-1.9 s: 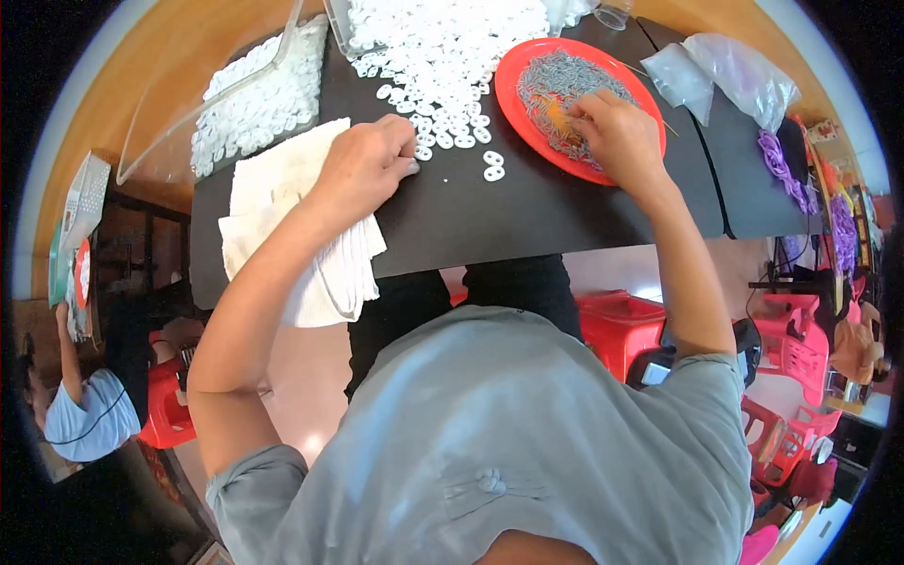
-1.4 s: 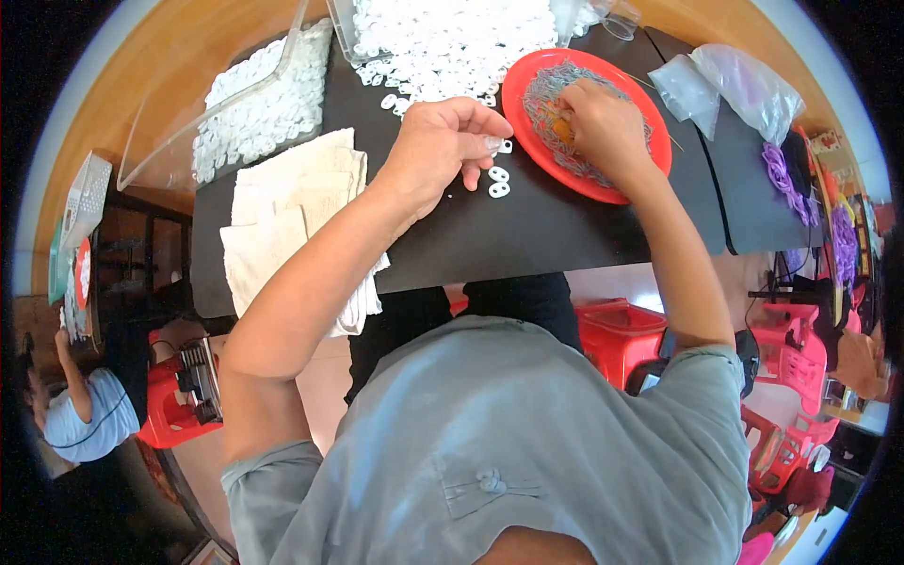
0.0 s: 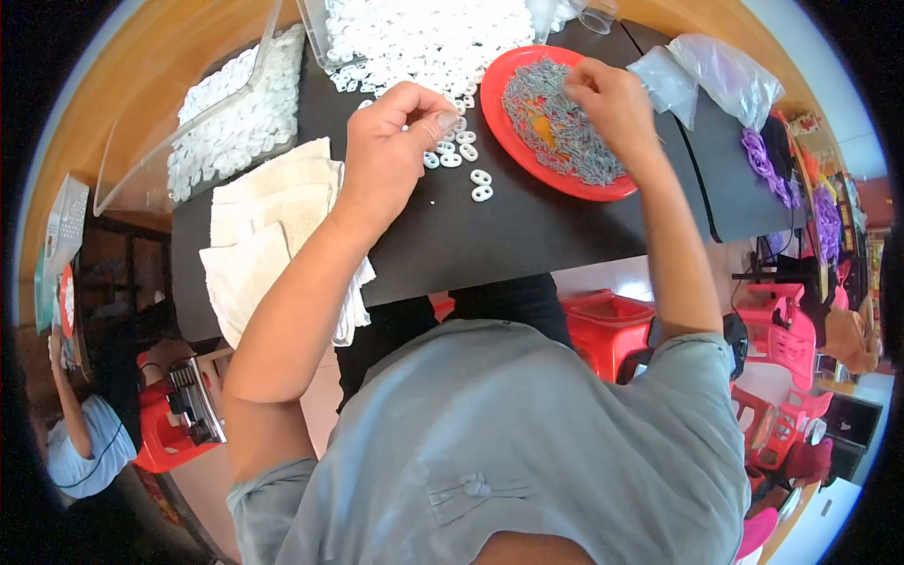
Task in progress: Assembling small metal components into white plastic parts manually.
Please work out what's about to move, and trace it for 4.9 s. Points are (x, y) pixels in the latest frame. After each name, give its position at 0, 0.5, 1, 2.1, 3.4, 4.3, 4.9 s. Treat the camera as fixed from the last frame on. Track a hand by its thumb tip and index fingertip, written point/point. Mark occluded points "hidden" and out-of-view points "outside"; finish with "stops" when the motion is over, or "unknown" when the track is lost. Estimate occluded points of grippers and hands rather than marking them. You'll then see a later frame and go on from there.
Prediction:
small white plastic part: (458, 121) (455, 122) (460, 118) (443, 101) (442, 99) (434, 106) (441, 105)
small metal pin: (569, 88) (570, 98) (490, 113) (451, 104) (450, 99) (439, 109) (448, 104)
left hand: (450, 121)/(451, 123) (447, 120)/(458, 114) (447, 113)/(462, 113) (435, 98)/(435, 99) (433, 102)/(440, 101) (432, 104)/(435, 107) (433, 106)/(438, 113)
right hand: (565, 95)/(565, 90) (576, 102)/(580, 96) (501, 112)/(499, 117) (458, 104)/(458, 114) (460, 97)/(459, 99) (446, 110)/(450, 104) (456, 106)/(457, 98)

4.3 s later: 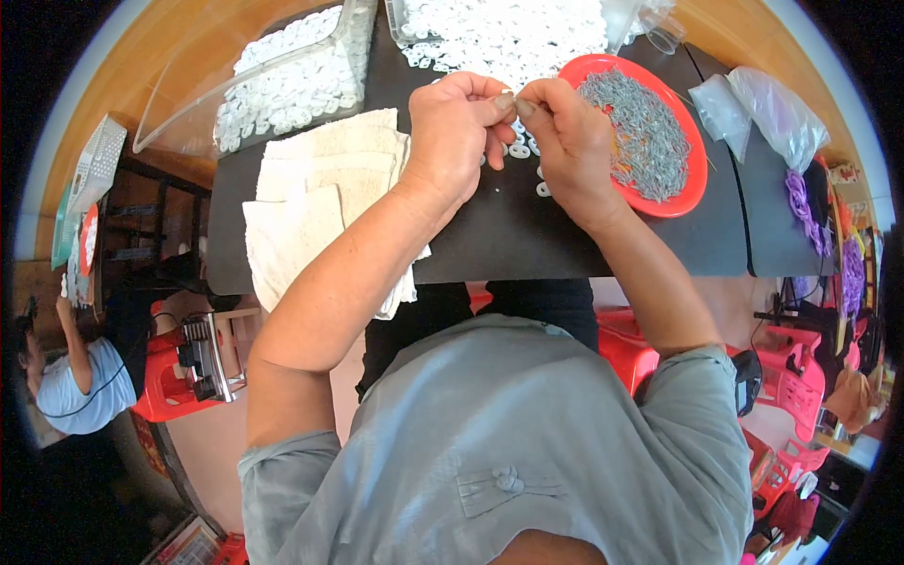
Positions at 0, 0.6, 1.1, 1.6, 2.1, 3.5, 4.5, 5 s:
left hand: (512, 94)/(513, 98) (513, 96)/(515, 104) (498, 105)/(497, 119) (490, 94)/(492, 103) (492, 94)/(493, 104) (513, 105)/(510, 117) stops
right hand: (524, 102)/(528, 97) (534, 101)/(536, 93) (519, 122)/(523, 105) (504, 120)/(518, 108) (509, 118)/(516, 106) (533, 110)/(533, 105) stops

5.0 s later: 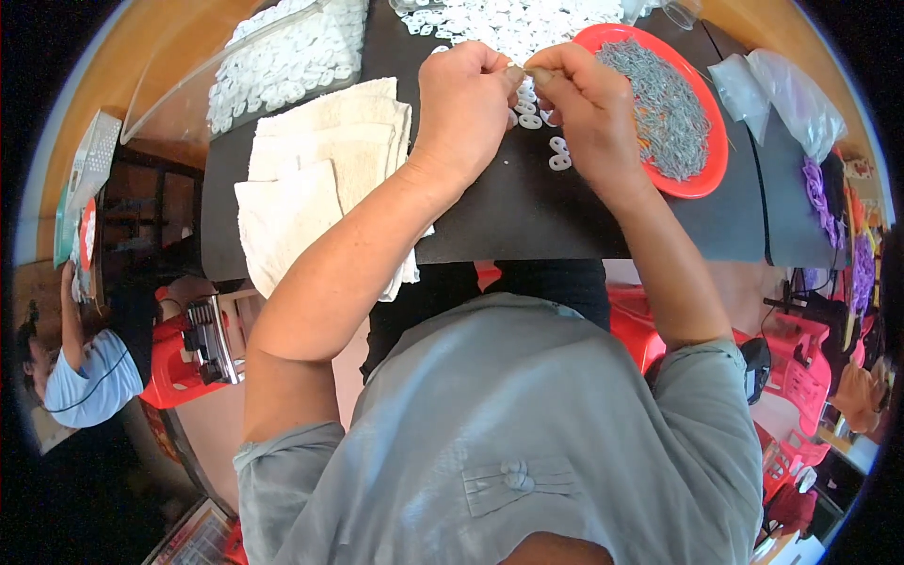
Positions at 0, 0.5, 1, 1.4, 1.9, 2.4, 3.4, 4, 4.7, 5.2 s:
small white plastic part: (521, 69) (524, 74) (517, 74) (520, 64) (527, 68) (516, 56) (493, 32) (510, 52) (512, 57) (530, 53)
white oval two-hole plastic part: (559, 161) (559, 161) (559, 161) (559, 161) (555, 160) (538, 141) (520, 44) (532, 42) (527, 46) (537, 44)
white oval two-hole plastic part: (558, 144) (558, 144) (558, 144) (558, 144) (573, 127) stops
left hand: (519, 70)/(518, 84) (525, 74)/(521, 90) (514, 83)/(514, 97) (519, 65)/(518, 78) (527, 66)/(525, 80) (514, 52)/(523, 59) (477, 29)/(490, 37) (502, 47)/(504, 60) (506, 54)/(507, 66) (519, 50)/(522, 49)
right hand: (540, 73)/(532, 71) (540, 72)/(534, 75) (532, 71)/(529, 74) (568, 67)/(566, 57) (572, 160)/(564, 150) (548, 147)/(544, 132) (523, 46)/(515, 44) (543, 38)/(525, 38) (536, 43)/(524, 37) (550, 35)/(540, 48)

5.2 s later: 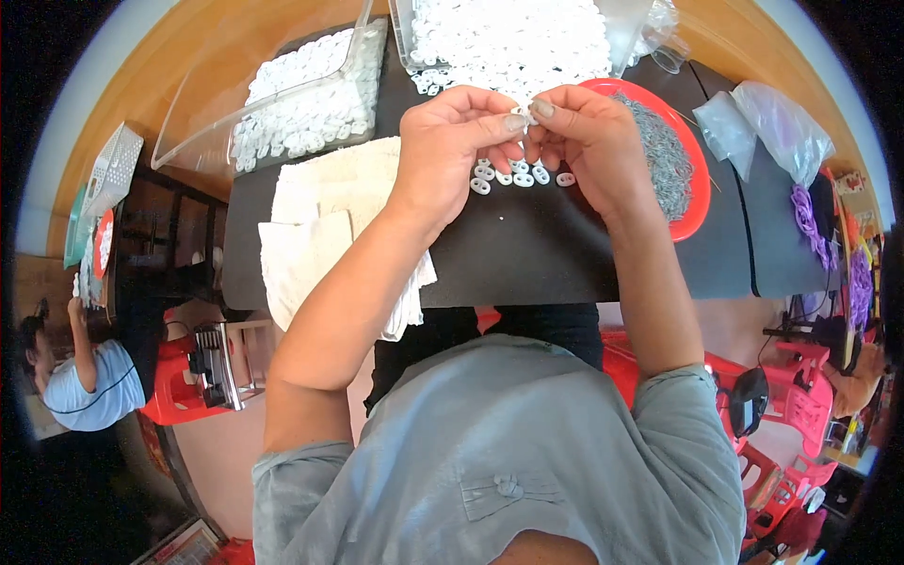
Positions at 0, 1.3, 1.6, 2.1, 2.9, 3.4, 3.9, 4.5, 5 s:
small white plastic part: (523, 119) (515, 133) (516, 132) (515, 136) (518, 118) (509, 122) (527, 117) (525, 133) (521, 143)
white oval two-hole plastic part: (528, 112) (523, 124) (522, 120) (520, 126) (524, 115) (513, 119) (532, 112) (528, 123) (521, 137)
left hand: (513, 117)/(516, 114) (521, 134)/(521, 114) (521, 138)/(524, 112) (520, 143)/(523, 112) (514, 116)/(514, 123) (505, 120)/(503, 133) (528, 126)/(522, 108) (537, 147)/(532, 113) (540, 157)/(527, 132)
right hand: (540, 101)/(532, 113) (533, 112)/(530, 128) (530, 114)/(528, 131) (535, 112)/(529, 131) (538, 108)/(529, 117) (523, 114)/(515, 127) (547, 104)/(538, 121) (544, 110)/(534, 132) (536, 130)/(529, 148)

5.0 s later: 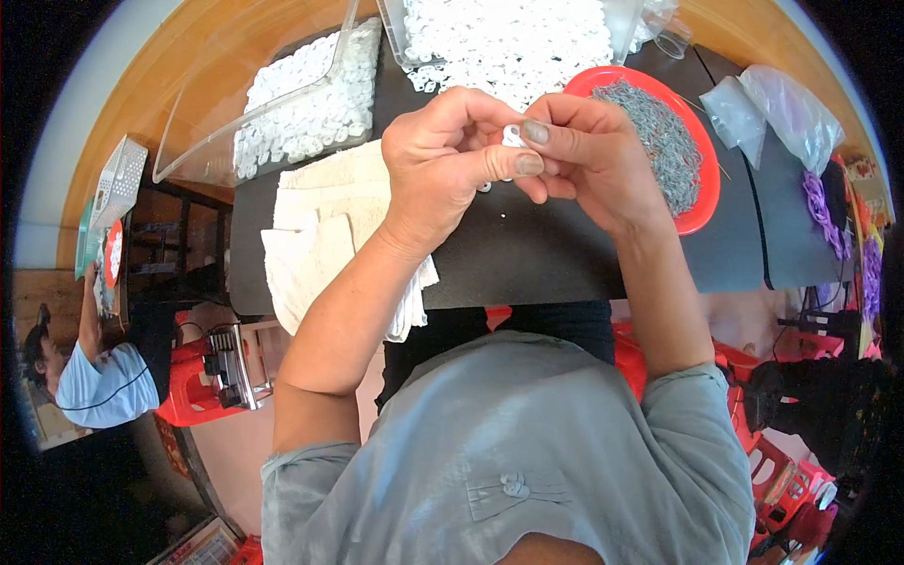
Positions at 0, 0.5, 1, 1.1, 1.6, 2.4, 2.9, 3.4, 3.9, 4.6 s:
small white plastic part: (514, 138) (502, 137) (525, 119) (521, 119) hidden hidden hidden hidden hidden hidden
white oval two-hole plastic part: (513, 133) (501, 134) (524, 113) (519, 113) hidden hidden hidden hidden hidden hidden
small metal pin: hidden hidden hidden hidden hidden (631, 153) (636, 128) (588, 117) (538, 84) (561, 84)
small white plastic part: hidden hidden hidden hidden hidden hidden (497, 127) (581, 117) (530, 76) (470, 115)
left hand: (534, 153)/(519, 127) (528, 151)/(510, 127) (533, 139)/(524, 105) (529, 137)/(521, 107) (429, 72)/(431, 79) (515, 151)/(514, 136) (498, 133)/(492, 130) (574, 119)/(582, 128) (520, 81)/(521, 97) (463, 121)/(461, 113)
right hand: (529, 124)/(523, 143) (525, 125)/(515, 147) (542, 98)/(533, 118) (537, 98)/(529, 119) outside (636, 158)/(639, 148) (640, 124)/(637, 127) (597, 114)/(592, 111) (552, 92)/(543, 80) (571, 86)/(563, 86)

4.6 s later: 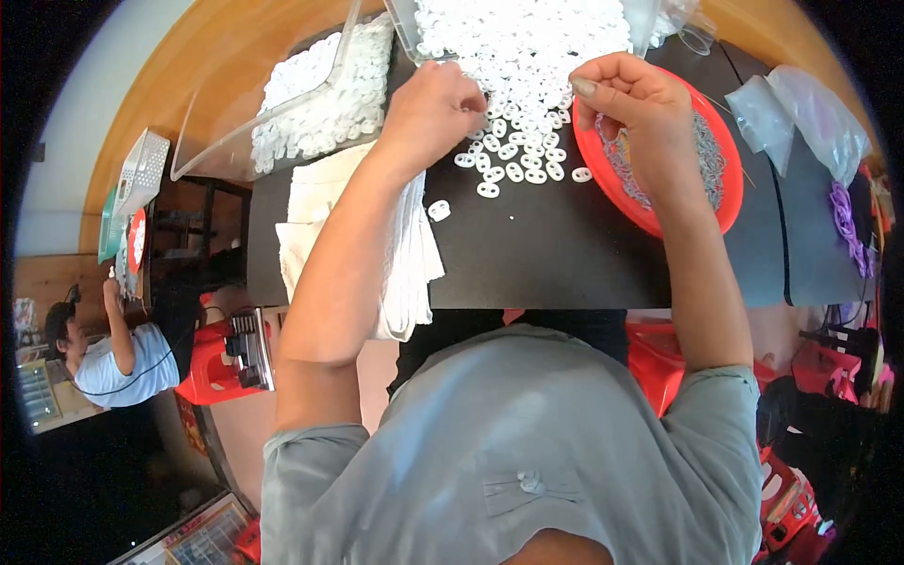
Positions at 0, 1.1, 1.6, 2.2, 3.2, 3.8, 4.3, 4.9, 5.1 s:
small metal pin: (572, 82) (532, 82) (538, 80) (544, 83) (542, 90) (523, 88) (537, 97) (531, 96) hidden
small white plastic part: (483, 112) (528, 92) (537, 88) (532, 89) (534, 92) (514, 86) (530, 98) (524, 94) (505, 68)
left hand: (476, 117)/(474, 110) (533, 109)/(532, 59) (527, 88)/(528, 76) (517, 85)/(525, 94) (526, 92)/(527, 105) (507, 83)/(515, 97) (526, 95)/(523, 108) (522, 96)/(513, 111) (494, 68)/(488, 87)
right hand: (582, 84)/(574, 84) (542, 84)/(537, 81) (545, 78)/(542, 71) (552, 82)/(545, 78) (551, 92)/(545, 93) (534, 92)/(533, 89) (547, 95)/(547, 89) (534, 94)/(532, 90) (524, 105)/(520, 91)

